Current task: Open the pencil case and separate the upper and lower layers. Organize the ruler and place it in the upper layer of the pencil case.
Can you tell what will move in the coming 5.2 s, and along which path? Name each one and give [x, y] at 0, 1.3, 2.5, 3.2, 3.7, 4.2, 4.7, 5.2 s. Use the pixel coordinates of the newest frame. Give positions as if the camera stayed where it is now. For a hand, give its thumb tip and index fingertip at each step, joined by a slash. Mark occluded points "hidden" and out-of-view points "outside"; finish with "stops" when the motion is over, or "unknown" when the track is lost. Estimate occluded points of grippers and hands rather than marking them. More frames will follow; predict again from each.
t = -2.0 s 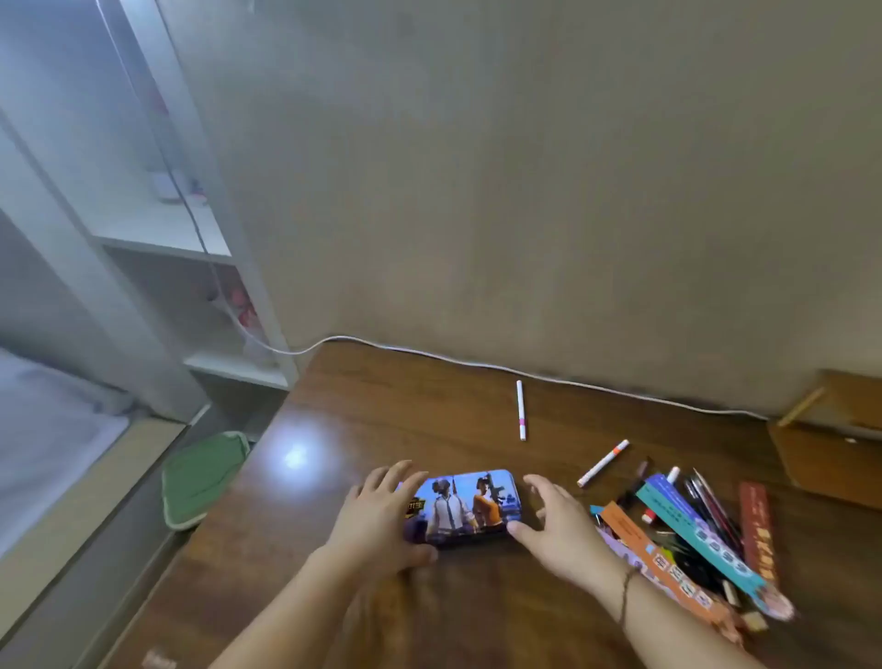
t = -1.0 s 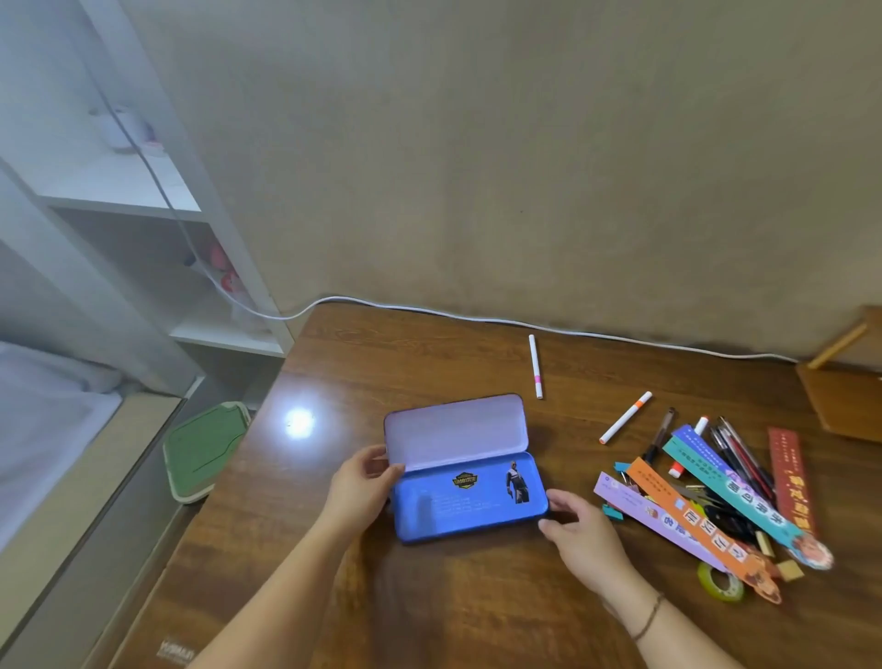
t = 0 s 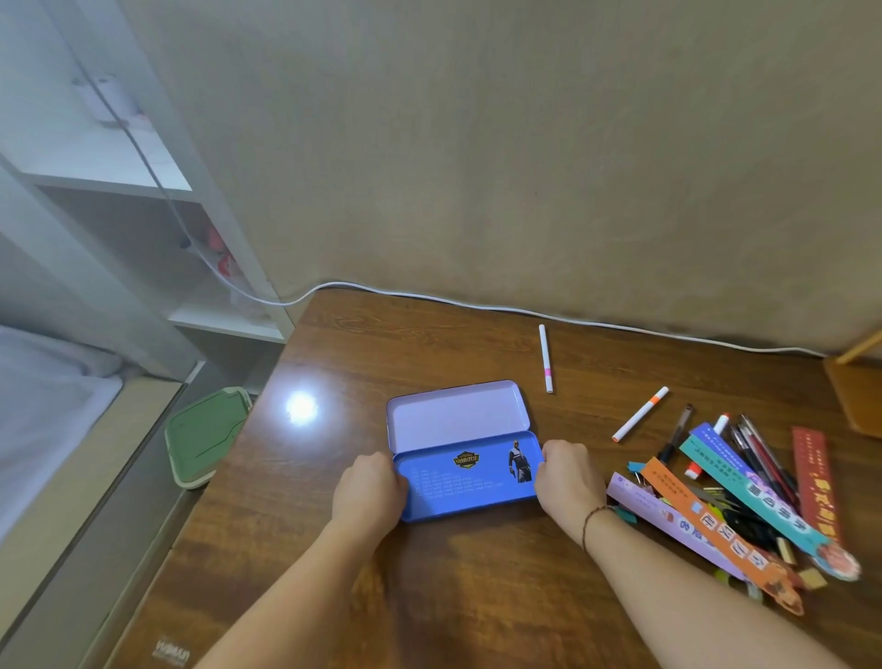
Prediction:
blue inner tray: [467, 477] [520, 569] stops
green paper ruler: [765, 505] [765, 505] [718, 552] [690, 555] [672, 557] [717, 573] outside [693, 582]
indigo paper ruler: [724, 450] [724, 450] [780, 500] [803, 509] [816, 572] outside [783, 629] [789, 626]
dark red paper ruler: [816, 490] [816, 490] [816, 490] [816, 490] [816, 490] [816, 490] [816, 490] [786, 507]
left hand: [390, 473]/[387, 486] [519, 495]/[511, 521] [759, 496]/[768, 530] [707, 479]/[723, 514] [692, 483]/[705, 514] [739, 506]/[751, 534] [734, 560]/[760, 573] [727, 594]/[734, 566]
right hand: [537, 467]/[540, 462] [757, 543]/[759, 532] [860, 557]/[880, 620] [881, 578]/[877, 587] outside outside [866, 514]/[872, 540] [843, 580]/[844, 590]

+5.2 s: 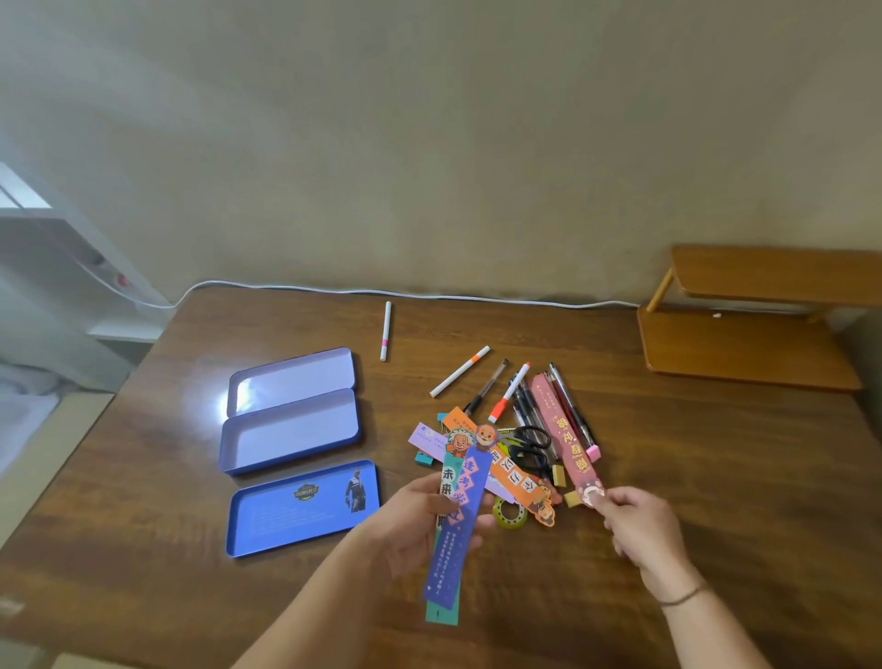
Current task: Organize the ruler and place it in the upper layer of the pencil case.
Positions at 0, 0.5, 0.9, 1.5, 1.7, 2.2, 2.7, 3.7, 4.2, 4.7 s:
green paper ruler: [446, 503] [450, 495] [443, 557] [459, 566] [450, 563] [448, 574] [433, 574] [441, 595] [414, 593] [407, 580]
indigo paper ruler: [460, 519] [445, 586] [491, 644] [491, 644] [491, 644] [476, 568] [406, 519] [387, 606] [396, 495] [350, 582]
dark red paper ruler: [566, 439] [524, 465] [535, 512] [450, 520] [436, 514] [433, 523] [413, 471] [428, 475] [405, 487] [386, 467]
orange paper ruler: [513, 476] [513, 476] [513, 476] [513, 476] [513, 476] [513, 476] [513, 476] [436, 519] [419, 530] [400, 511]
lilac paper ruler: [433, 443] [433, 443] [433, 443] [433, 443] [433, 443] [433, 443] [433, 443] [433, 443] [455, 473] [441, 464]
left hand: [461, 508]/[477, 486] [457, 488]/[475, 483] [446, 528]/[457, 509] [456, 505]/[471, 492] [440, 499]/[453, 481] [431, 488]/[445, 485] [427, 493]/[429, 487] [420, 476]/[444, 497] [425, 516]/[423, 496] [401, 495]/[402, 481]
right hand: [590, 493]/[594, 502] [599, 401]/[592, 392] [580, 419]/[569, 418] [498, 490]/[507, 472] [487, 655]/[477, 550] [500, 489]/[500, 478] [572, 482]/[572, 517] [478, 426]/[474, 430] [534, 482]/[550, 542] [571, 470]/[566, 476]

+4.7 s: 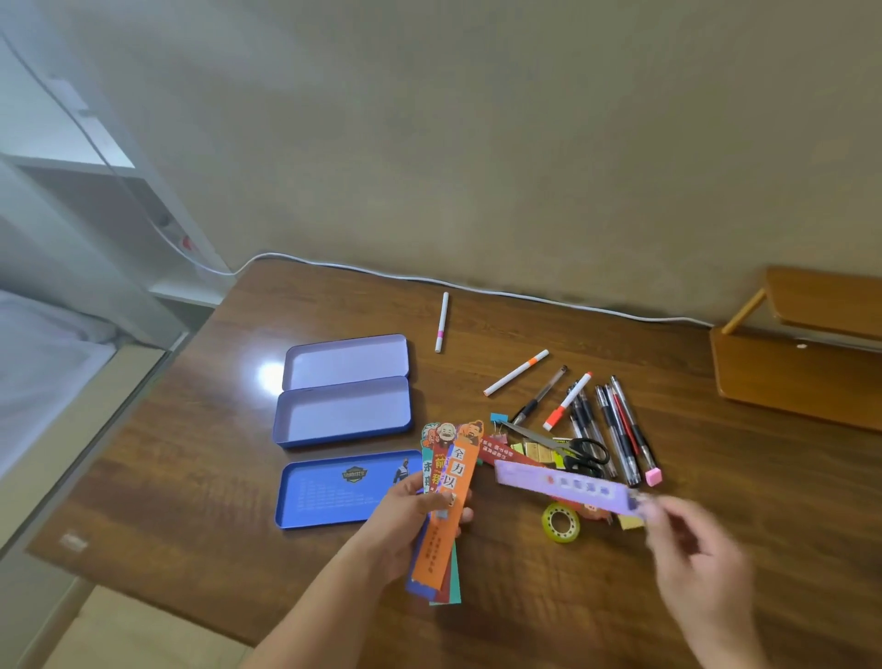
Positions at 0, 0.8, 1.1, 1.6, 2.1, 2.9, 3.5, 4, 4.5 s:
green paper ruler: [453, 579] [453, 605] [435, 587] [433, 583] [403, 585] hidden hidden hidden hidden
dark red paper ruler: [440, 462] [467, 473] [436, 461] hidden hidden hidden hidden hidden hidden
orange paper ruler: [449, 508] [450, 583] [431, 564] [437, 551] [386, 563] hidden hidden hidden hidden
lilac paper ruler: [568, 487] [460, 528] [434, 509] [431, 509] [379, 514] hidden hidden hidden hidden
bright red paper ruler: [507, 454] [507, 454] [507, 454] [507, 454] [473, 457] [126, 430] [208, 421] [306, 372] [296, 386]
left hand: [454, 493]/[454, 478] [478, 525]/[479, 501] [451, 508]/[451, 483] [444, 500]/[448, 477] [404, 483]/[417, 490] [324, 483]/[342, 491] [301, 444]/[282, 465] [284, 398]/[279, 385] [301, 411]/[301, 381]
right hand: [649, 496]/[640, 501] [512, 438]/[522, 456] [569, 492]/[585, 468] [574, 491]/[586, 466] [509, 474]/[522, 457] [332, 429]/[366, 392] [391, 448]/[379, 448] [416, 379]/[408, 369] [380, 385]/[374, 380]

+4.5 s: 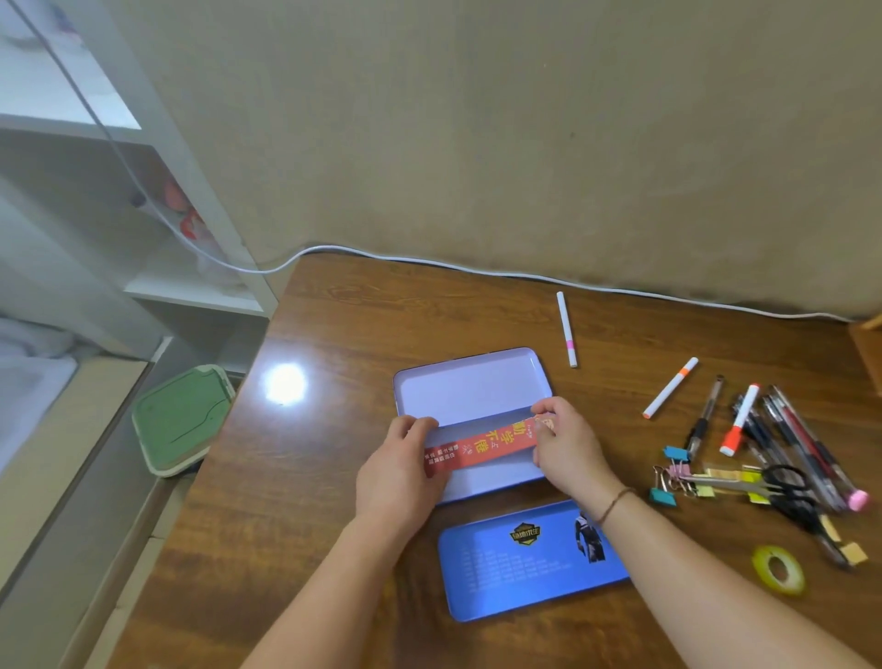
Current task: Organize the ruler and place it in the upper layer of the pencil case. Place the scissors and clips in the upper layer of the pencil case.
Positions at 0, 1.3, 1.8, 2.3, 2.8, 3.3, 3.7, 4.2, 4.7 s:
bright red paper ruler: [487, 444] [531, 447] stops
black-handled scissors: [766, 487] [766, 487] [732, 488] [609, 441] [491, 464] [521, 466] stops
teal binder clip: [663, 495] [663, 495] [663, 495] [663, 495] [663, 495] [657, 501] [652, 506] [604, 445] [596, 441]
left hand: [446, 460]/[434, 419] [453, 461]/[452, 422] [473, 466]/[468, 420] [481, 495]/[452, 414] [481, 502]/[466, 427] [486, 511]/[474, 436] [481, 512]/[477, 440] [523, 513]/[509, 447] [520, 507]/[507, 444]
right hand: [536, 417]/[527, 411] [624, 492]/[620, 457] [752, 503]/[744, 487] [645, 429]/[634, 433] [525, 447]/[522, 452] [630, 470]/[626, 457] [651, 527]/[641, 503] [604, 441]/[584, 429] [593, 435]/[587, 430]

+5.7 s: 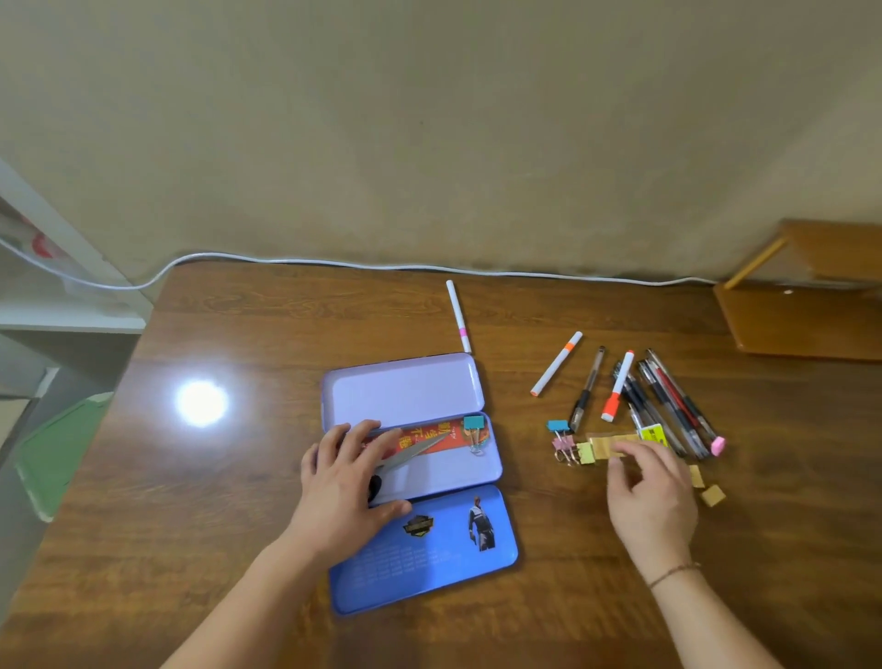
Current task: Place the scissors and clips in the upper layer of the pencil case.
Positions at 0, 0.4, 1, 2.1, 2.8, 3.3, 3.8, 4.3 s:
blue binder clip: [558, 426] [558, 426] [571, 422] [505, 468] [506, 478] stops
pink binder clip: [564, 443] [564, 443] [564, 443] [564, 443] [566, 443] [542, 441] [483, 449] [485, 452]
left hand: [408, 501]/[395, 432] [413, 504]/[397, 430] [434, 512]/[421, 447] stops
right hand: [615, 459]/[612, 447] [599, 450]/[602, 437] [556, 418]/[564, 409] [493, 465]/[490, 445] [553, 448]/[558, 421] [540, 429]/[535, 420] [479, 439]/[472, 436] [647, 462]/[644, 452]

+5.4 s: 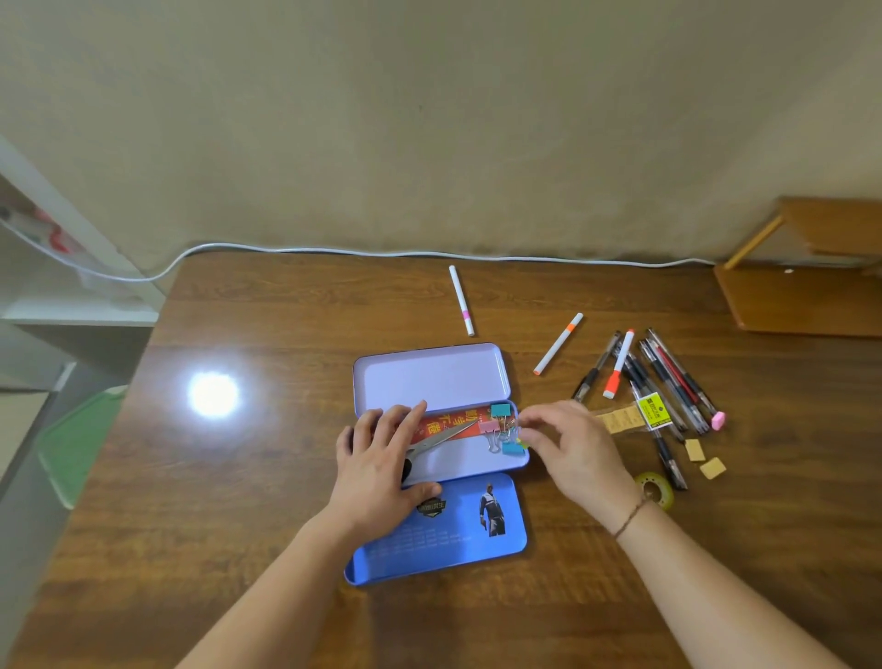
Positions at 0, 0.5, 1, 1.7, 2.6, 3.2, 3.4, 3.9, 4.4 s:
yellow binder clip: [524, 440] [501, 460] [511, 462] [513, 454] [500, 460] [491, 464] [491, 464] hidden hidden
right hand: [522, 429]/[515, 420] [488, 450]/[483, 435] [502, 445]/[489, 434] [505, 445]/[500, 429] [516, 423]/[504, 420] [474, 442]/[491, 447] [471, 439]/[475, 429] [468, 435]/[466, 404] [475, 435]/[479, 397]

